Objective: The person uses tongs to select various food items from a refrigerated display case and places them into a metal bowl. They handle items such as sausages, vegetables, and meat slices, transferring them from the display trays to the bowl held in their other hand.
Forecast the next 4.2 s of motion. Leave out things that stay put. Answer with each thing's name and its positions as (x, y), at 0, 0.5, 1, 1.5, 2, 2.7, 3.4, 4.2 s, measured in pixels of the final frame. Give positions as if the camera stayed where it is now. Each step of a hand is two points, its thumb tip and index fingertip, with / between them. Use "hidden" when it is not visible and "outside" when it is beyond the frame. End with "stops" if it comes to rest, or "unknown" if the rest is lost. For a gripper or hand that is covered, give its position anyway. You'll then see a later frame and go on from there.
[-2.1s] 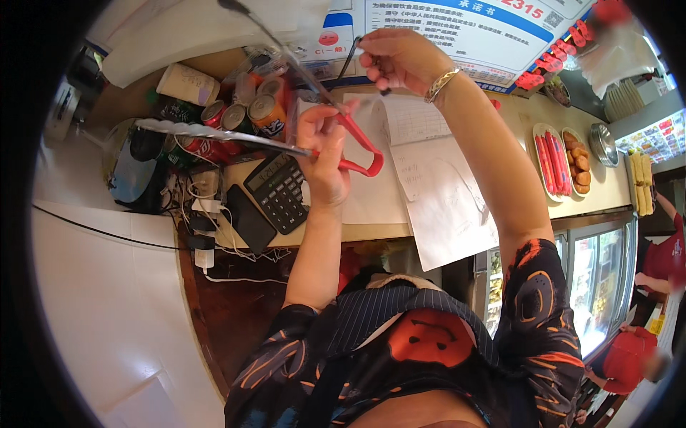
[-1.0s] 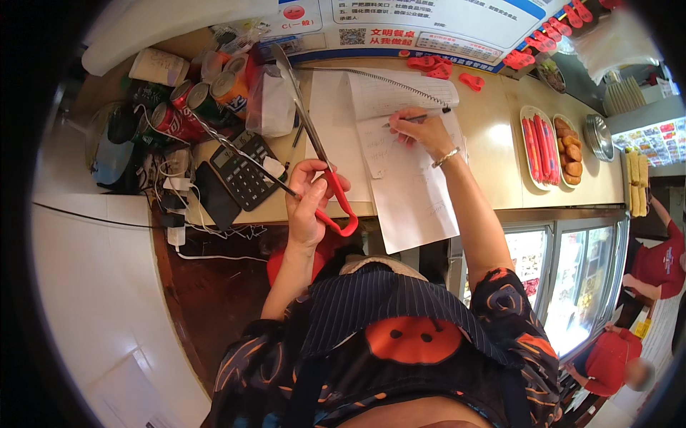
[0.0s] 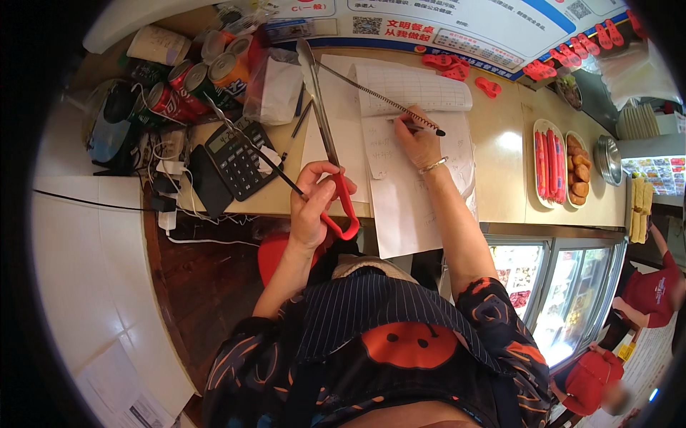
red-handled metal tongs: (297, 150) (299, 145) (282, 135) (398, 160) (534, 304) (500, 324) (506, 313) (471, 332)
black pen on a coiled cord: (416, 126) (419, 123) (422, 119) (372, 141) (321, 167) stops
stainless steel bowl: (609, 159) (609, 159) (609, 159) (609, 159) (609, 159) (609, 159) (615, 135) (560, 263)
left hand: (331, 186)/(336, 171) (331, 184)/(336, 168) (319, 184)/(324, 169) (412, 193)/(420, 177) (518, 324)/(535, 299) (599, 139)/(583, 125) (612, 108)/(613, 102) (537, 217)/(538, 214)
right hand: (397, 122)/(403, 124) (401, 119)/(406, 121) (401, 122)/(403, 125) (420, 226)/(425, 188) (494, 329)/(514, 322) (476, 336)/(484, 338) (480, 329)/(483, 333) (444, 356)/(446, 349)

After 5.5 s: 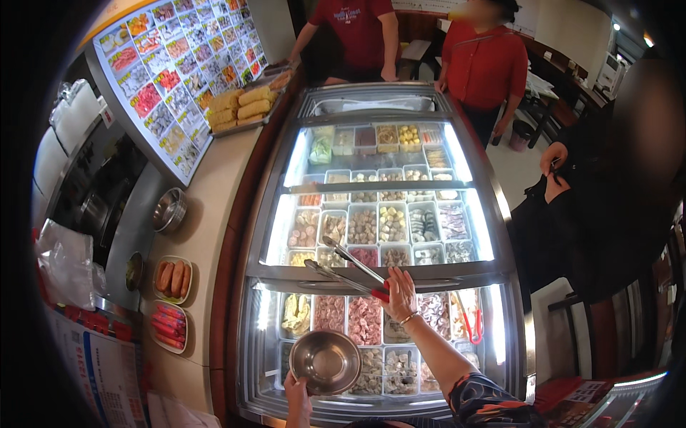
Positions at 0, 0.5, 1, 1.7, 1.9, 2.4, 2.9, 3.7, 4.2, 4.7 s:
red-handled metal tongs: (352, 273) (353, 251) (379, 321) (426, 378) (433, 375) (449, 362) (447, 365) (392, 364) (397, 382) (404, 377)
stainless steel bowl: (325, 362) (336, 357) (321, 374) (298, 393) (301, 391) (300, 393) (297, 391) (295, 386) (297, 387) (298, 395)
left hand: (306, 378)/(304, 367) (317, 371)/(314, 362) (304, 391)/(299, 380) (280, 400)/(282, 396) (280, 400)/(283, 396) (282, 400)/(285, 395) (282, 398)/(282, 392) (278, 394)/(278, 388) (281, 398)/(279, 391) (281, 402)/(284, 399)
right hand: (379, 294)/(388, 280) (381, 272)/(388, 255) (400, 349)/(405, 324) (442, 407)/(451, 392) (446, 401)/(447, 391) (458, 381)/(454, 379) (456, 381)/(453, 381) (414, 396)/(409, 378) (410, 401)/(409, 399) (419, 393)/(416, 395)

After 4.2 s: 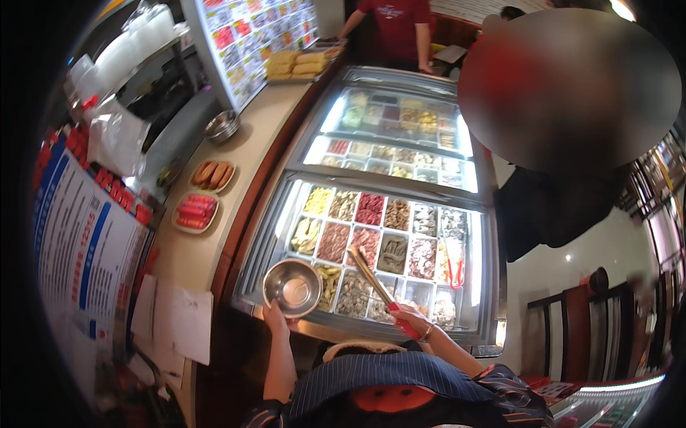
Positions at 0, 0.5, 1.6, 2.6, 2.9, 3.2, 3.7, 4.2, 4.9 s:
stainless steel bowl: (292, 288) (293, 289) (255, 283) (261, 283) stops
left hand: (272, 301)/(271, 296) (273, 299)/(276, 298) (246, 301)/(246, 298) stops

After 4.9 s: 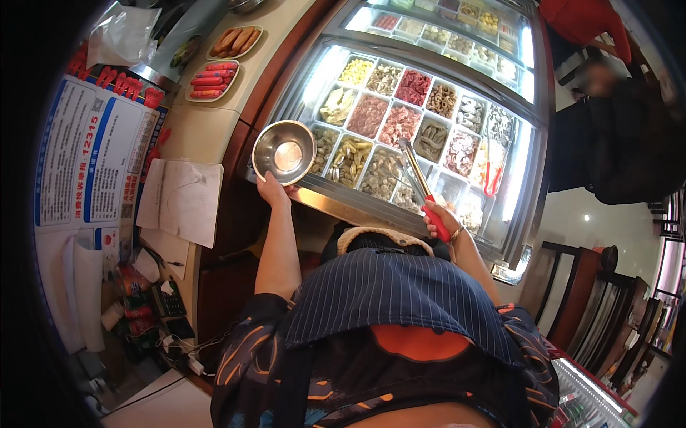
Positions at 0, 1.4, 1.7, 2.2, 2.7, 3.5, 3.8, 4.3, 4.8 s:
red-handled metal tongs: (422, 187) (422, 186) (423, 187) (422, 188) (420, 188) (416, 190) (426, 154) (455, 145) (454, 141)
stainless steel bowl: (284, 152) (275, 153) (276, 153) (277, 152) (276, 153) (278, 152) (276, 160) (277, 168) (277, 168)
left hand: (268, 170)/(269, 167) (263, 173)/(266, 170) (264, 172)/(266, 169) (264, 172)/(266, 168) (263, 172)/(265, 170) (264, 172)/(266, 171) (263, 176)/(264, 173) (263, 184)/(264, 180) (262, 184)/(263, 179)
right hand: (429, 202)/(424, 210) (430, 201)/(424, 210) (430, 201)/(424, 210) (429, 201)/(424, 211) (428, 201)/(424, 212) (419, 207)/(420, 212) (430, 188)/(440, 179) (453, 171)/(474, 162) (411, 198)/(416, 189)

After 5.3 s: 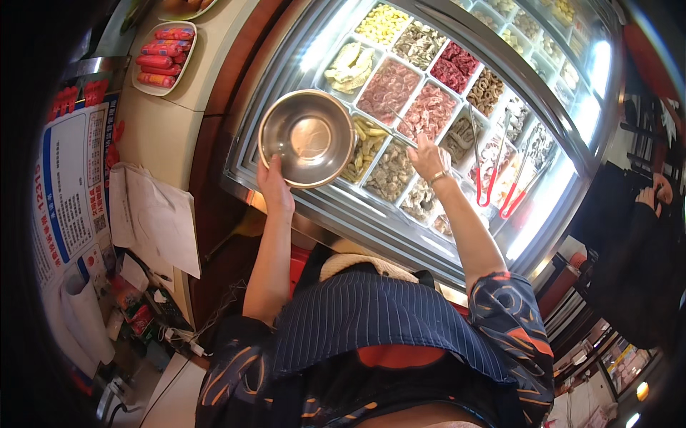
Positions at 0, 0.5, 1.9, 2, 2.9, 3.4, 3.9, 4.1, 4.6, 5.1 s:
stainless steel bowl: (307, 138) (310, 133) (343, 119) (338, 120) (329, 125) (329, 124) (343, 122) (341, 124) (317, 131) (322, 141)
small all-metal tongs: (403, 132) (379, 108) (376, 132) (388, 132) (392, 118) (394, 114) (383, 134) (390, 129) (402, 140) (412, 142)
left hand: (273, 157)/(274, 148) (276, 147)/(278, 139) (321, 131)/(320, 125) (316, 132)/(315, 126) (308, 137)/(305, 130) (308, 136)/(305, 128) (320, 135)/(319, 129) (319, 137)/(318, 130) (295, 151)/(295, 142) (297, 158)/(299, 151)
right hand: (410, 147)/(419, 140) (397, 116)/(397, 110) (388, 153)/(402, 148) (400, 149)/(412, 148) (409, 124)/(413, 124) (403, 120)/(410, 121) (397, 147)/(408, 147) (401, 149)/(412, 149) (405, 157)/(414, 152) (408, 153)/(418, 146)

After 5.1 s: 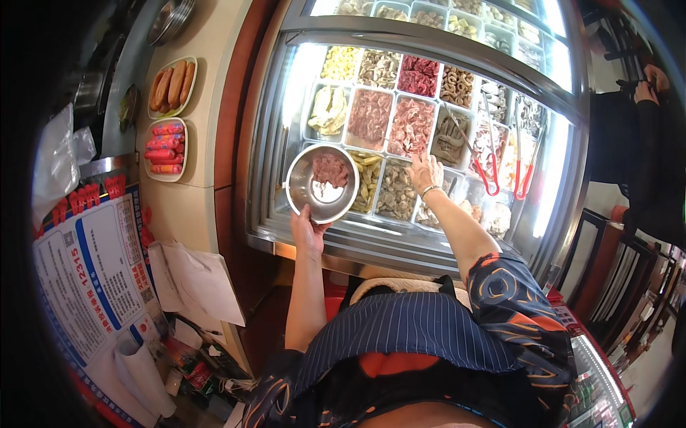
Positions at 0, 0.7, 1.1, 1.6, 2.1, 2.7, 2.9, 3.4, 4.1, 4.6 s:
red-handled metal tongs: (479, 148) (479, 148) (477, 142) (479, 185) (460, 244) (449, 238) (447, 238) (433, 241) (434, 240) (438, 223)
stainless steel bowl: (323, 184) (325, 178) (331, 179) (331, 189) (324, 176) (338, 185) (338, 183) (332, 180) (333, 182) (335, 187)
small all-metal tongs: (407, 158) (383, 143) (375, 140) (375, 140) hidden hidden hidden hidden hidden hidden
left hand: (306, 204)/(307, 198) (308, 198)/(308, 192) (313, 199)/(313, 193) (315, 212)/(319, 208) (307, 198)/(304, 184) (313, 195)/(313, 185) (310, 191)/(312, 183) (299, 186)/(309, 183) (301, 188)/(309, 184) (303, 193)/(311, 190)
right hand: (408, 169)/(414, 160) (402, 144)/(414, 131) (466, 168)/(490, 153) (472, 204)/(475, 200) (452, 260)/(454, 250) (442, 257)/(456, 241) (442, 255)/(458, 239) (435, 261)/(456, 236) (436, 259)/(452, 238) (442, 244)/(456, 225)

